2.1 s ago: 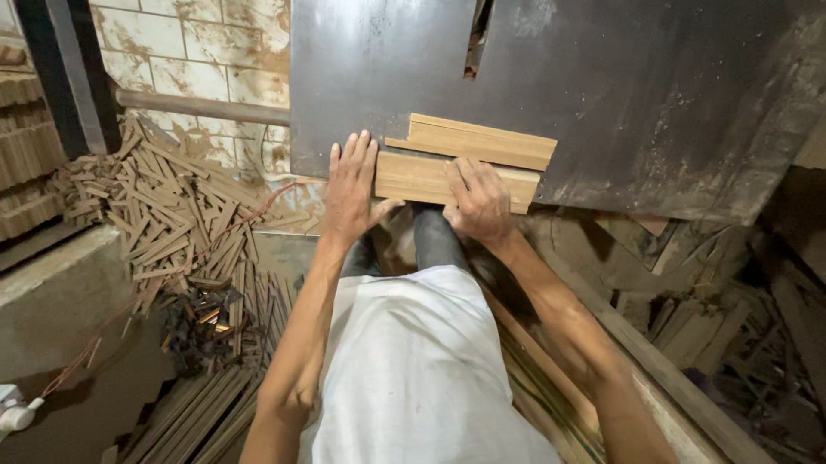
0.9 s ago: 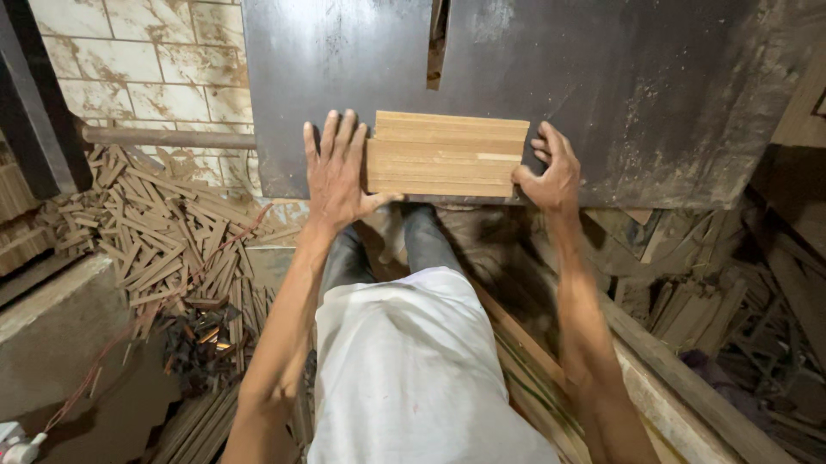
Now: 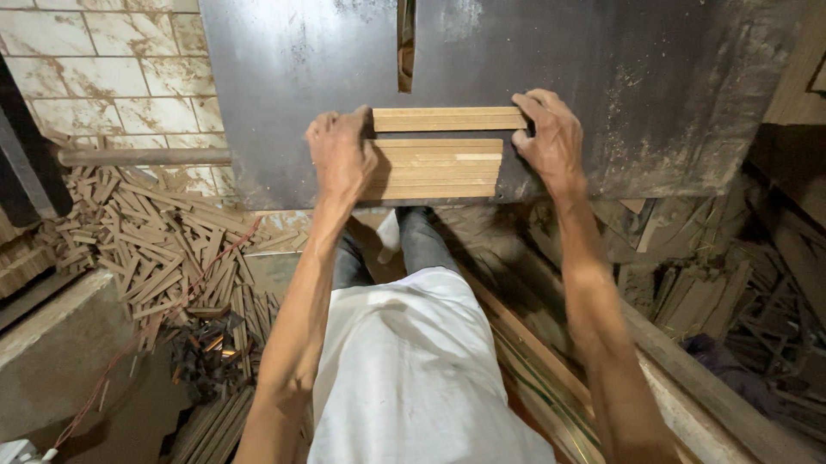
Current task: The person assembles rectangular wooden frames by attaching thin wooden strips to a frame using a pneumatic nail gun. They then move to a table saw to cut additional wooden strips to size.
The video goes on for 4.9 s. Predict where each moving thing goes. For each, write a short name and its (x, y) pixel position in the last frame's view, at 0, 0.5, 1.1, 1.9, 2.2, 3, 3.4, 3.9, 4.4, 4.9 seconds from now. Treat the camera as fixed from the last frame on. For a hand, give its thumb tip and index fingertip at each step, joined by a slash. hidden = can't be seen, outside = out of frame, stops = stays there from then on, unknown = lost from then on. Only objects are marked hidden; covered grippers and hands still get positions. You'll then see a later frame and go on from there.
small bundle of wooden strips: (449, 119) (611, 114) (612, 107) stops
left hand: (361, 141)/(366, 107) (361, 224)/(310, 136) (392, 209)/(354, 133) (389, 201)/(335, 139) (381, 193)/(334, 138) (385, 193)/(346, 129) (389, 194)/(349, 130) (376, 195)/(332, 129) (364, 191)/(330, 139) (361, 195)/(326, 149)
right hand: (523, 126)/(520, 98) (654, 137)/(667, 117) (490, 187)/(508, 131) (483, 197)/(528, 131) (476, 199)/(522, 136) (485, 189)/(527, 134) (464, 188)/(496, 128) (447, 183)/(447, 129) (446, 184)/(444, 134) (435, 193)/(442, 138)

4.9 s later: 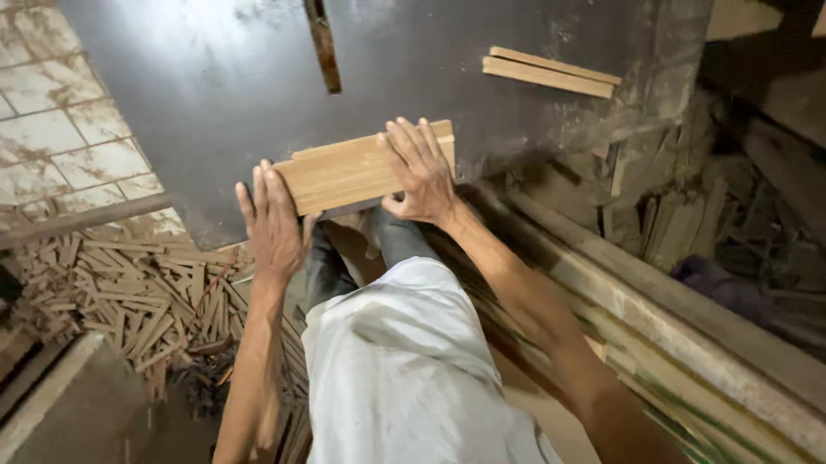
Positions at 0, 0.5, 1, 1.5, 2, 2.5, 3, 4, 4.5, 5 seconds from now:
wide stack of wooden strips: (366, 169) (361, 164) (361, 158) (359, 158) (358, 159) (358, 158) (357, 157) stops
small bundle of wooden strips: (551, 72) (551, 72) (551, 72) (551, 72) (551, 72) (551, 72) (551, 72) (486, 104) (456, 131) (455, 130)
left hand: (318, 209)/(269, 172) (360, 200)/(329, 147) (370, 194)/(349, 137) (374, 194)/(348, 136) (377, 193)/(351, 137) (374, 191)/(350, 133) (374, 191)/(349, 134) (369, 186)/(349, 129) (376, 186)/(353, 129) (377, 183)/(355, 132)
right hand: (392, 191)/(384, 135) (376, 188)/(375, 129) (473, 158)/(461, 97) (457, 158)/(452, 95) (455, 158)/(454, 96) (463, 152)/(458, 91) (470, 128)/(462, 78) (488, 116)/(497, 95) (459, 143)/(466, 113) (456, 153)/(461, 112)

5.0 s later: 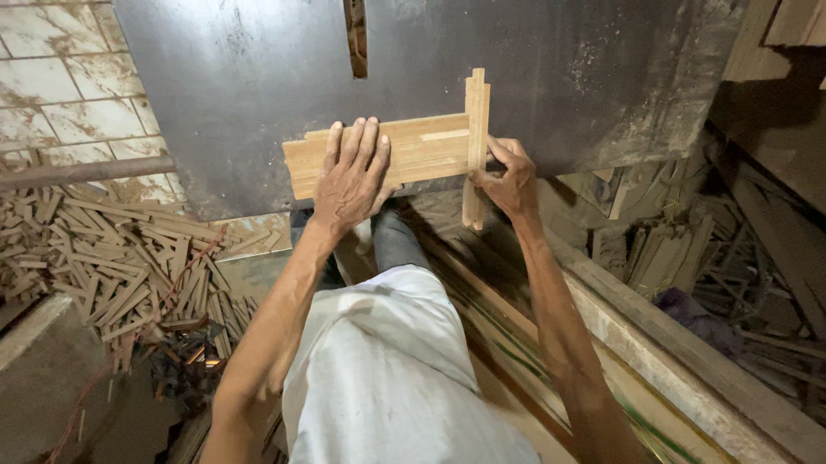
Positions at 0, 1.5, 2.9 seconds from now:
small bundle of wooden strips: (476, 148) (474, 148) (578, 75)
right hand: (473, 170)/(484, 131) (469, 180)/(488, 143) (398, 178)/(391, 119)

